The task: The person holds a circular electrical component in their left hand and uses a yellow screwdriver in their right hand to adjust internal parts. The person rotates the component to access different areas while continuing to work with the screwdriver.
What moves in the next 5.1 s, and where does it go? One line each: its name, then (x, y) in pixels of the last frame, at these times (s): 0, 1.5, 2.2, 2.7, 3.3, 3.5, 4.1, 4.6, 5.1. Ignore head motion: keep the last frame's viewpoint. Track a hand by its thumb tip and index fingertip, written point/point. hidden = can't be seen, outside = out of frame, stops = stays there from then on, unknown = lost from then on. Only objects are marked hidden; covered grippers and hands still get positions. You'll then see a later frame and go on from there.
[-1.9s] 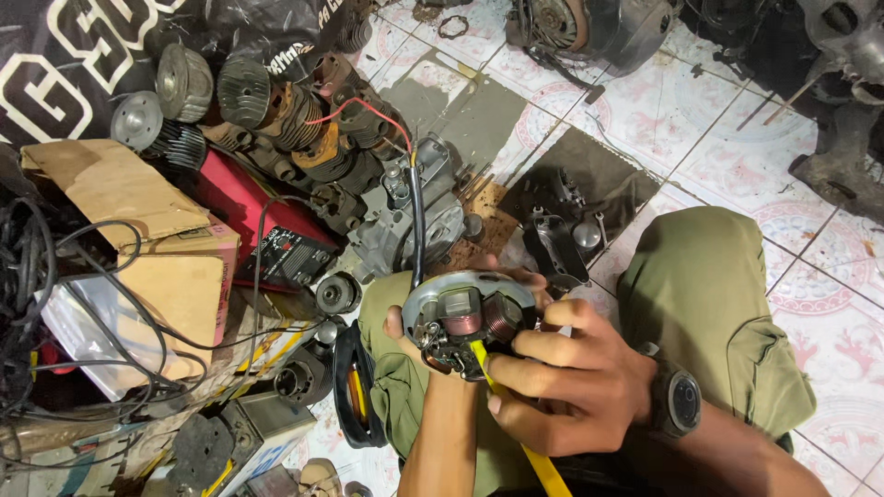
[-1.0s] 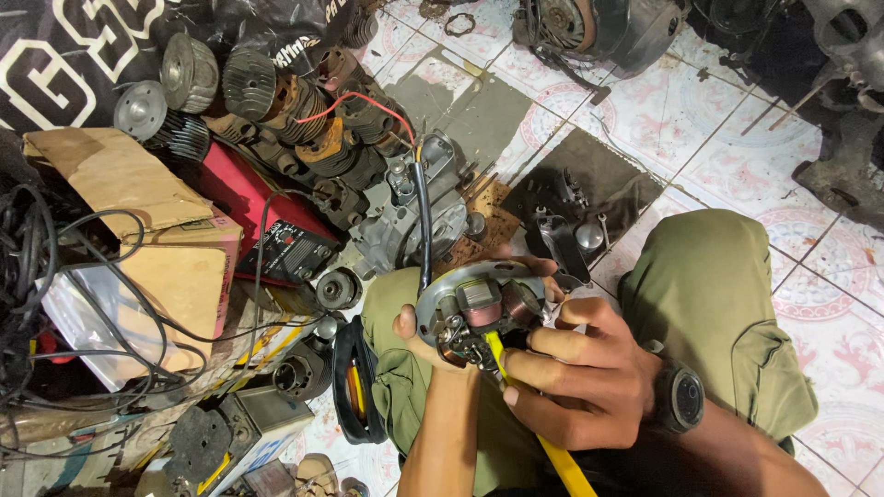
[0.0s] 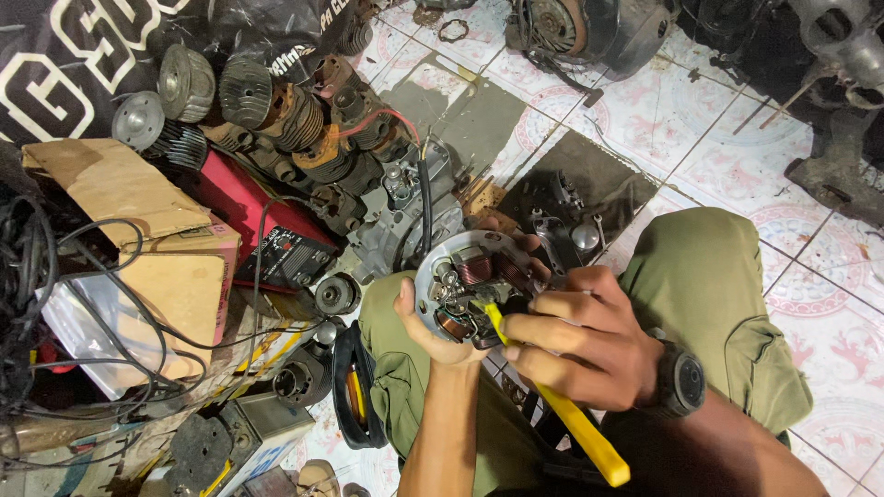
round stator plate with copper coils and cable: (474, 286) (475, 274) (485, 274) stops
yellow long-handled tool: (555, 399) (545, 328) (555, 279) (560, 272) (559, 267) (570, 276) (558, 292) (562, 291) (569, 290)
left hand: (403, 289)/(495, 232) (407, 261)/(477, 215) (423, 243)/(493, 223) (426, 244)/(489, 220) (428, 248)/(492, 223) (425, 238)/(493, 220) (419, 247)/(491, 217) (415, 248)/(492, 219) (422, 253)/(499, 226)
right hand: (513, 362)/(514, 360) (512, 319)/(496, 310) (522, 294)/(518, 282) (528, 290)/(513, 273) (532, 287)/(525, 273) (540, 291)/(541, 269) (532, 300)/(525, 286) stops

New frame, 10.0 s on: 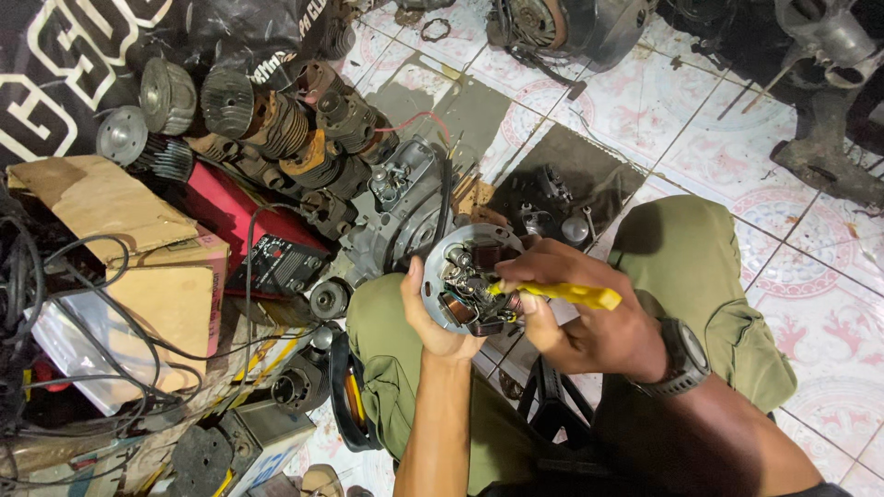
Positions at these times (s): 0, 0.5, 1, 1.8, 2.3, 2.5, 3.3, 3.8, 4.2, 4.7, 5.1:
round stator plate with copper coils and cable: (474, 279) (473, 279) (470, 278) (464, 275) (471, 276) (472, 276) (466, 274) (461, 275) stops
yellow long-handled tool: (555, 291) (551, 292) (549, 290) (550, 283) (565, 297) (570, 298) (561, 299) (557, 313) (545, 329) (533, 328) (525, 351)
left hand: (416, 266)/(466, 233) (419, 271)/(466, 239) (411, 270)/(458, 233) (406, 271)/(446, 227) (409, 272)/(451, 232) (412, 274)/(453, 234) (413, 281)/(445, 232) (398, 281)/(467, 214) (398, 285)/(462, 212) (398, 294)/(457, 212) (382, 282)/(451, 211)
right hand: (527, 302)/(501, 279) (529, 312)/(498, 280) (525, 303)/(493, 280) (527, 296)/(507, 275) (530, 307)/(519, 277) (538, 308)/(532, 271) (531, 314)/(519, 288) (530, 323)/(515, 300) (512, 334)/(498, 316) (506, 335)/(490, 314) (499, 349)/(484, 336)

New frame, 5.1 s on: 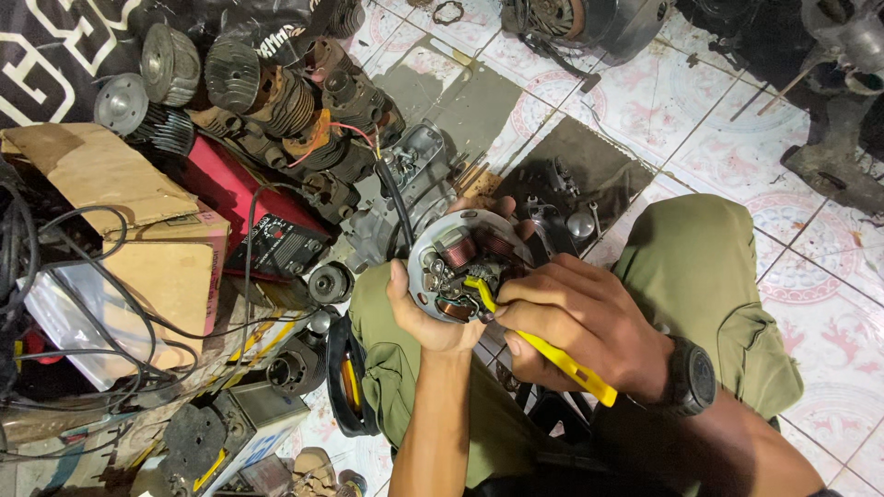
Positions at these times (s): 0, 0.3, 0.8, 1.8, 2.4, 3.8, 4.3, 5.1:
round stator plate with copper coils and cable: (467, 265) (470, 272) (479, 260) (472, 255) (484, 251) stops
yellow long-handled tool: (543, 347) (533, 373) (553, 344) (573, 250) (565, 291) (539, 301) stops
left hand: (391, 268)/(464, 199) (395, 272)/(478, 207) (408, 265)/(492, 208) (413, 268)/(449, 193) (430, 266)/(456, 202) (430, 259)/(464, 207) (430, 257)/(468, 208) (435, 255)/(472, 207)
right hand: (517, 343)/(501, 329) (504, 362)/(495, 340) (516, 334)/(513, 312) (536, 265)/(529, 249) (534, 296)/(529, 278) (527, 294)/(515, 286) (528, 287)/(515, 283) (539, 300)/(514, 286)

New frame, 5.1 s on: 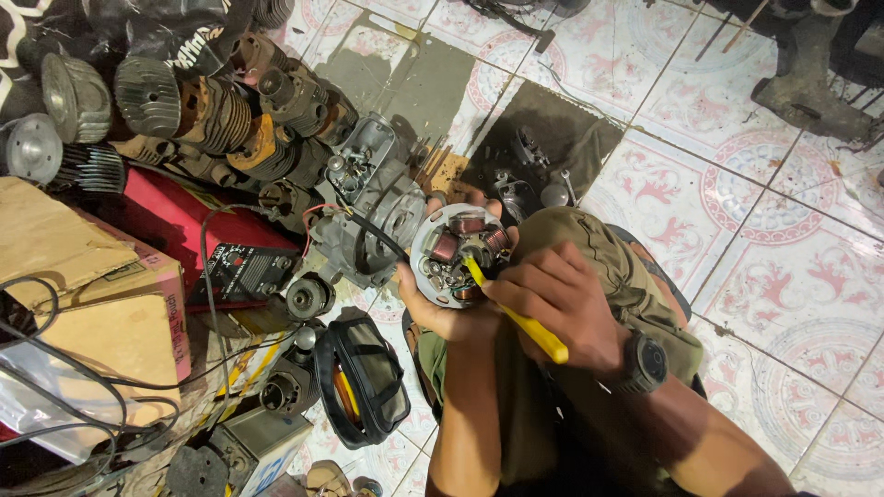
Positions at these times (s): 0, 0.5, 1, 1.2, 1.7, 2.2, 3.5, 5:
yellow long-handled tool: (519, 319) (520, 322) (520, 322) (522, 323) (522, 321) (527, 311) (539, 296) (535, 303)
right hand: (514, 319)/(487, 302) (517, 323)/(487, 307) (523, 333)/(486, 307) (521, 327)/(486, 305) (524, 325)/(481, 306) (513, 305)/(487, 296) (511, 303)/(497, 280) (514, 308)/(494, 288)

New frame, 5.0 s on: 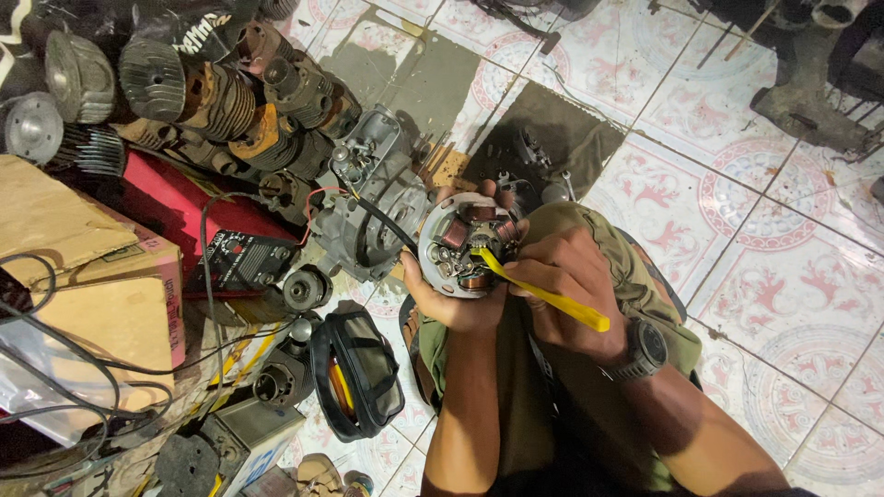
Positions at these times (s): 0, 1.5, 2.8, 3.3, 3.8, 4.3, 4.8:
yellow long-handled tool: (543, 293) (534, 302) (525, 308) (523, 304) (522, 306) (529, 308) (531, 310)
right hand: (522, 296)/(503, 277) (511, 299)/(494, 284) stops

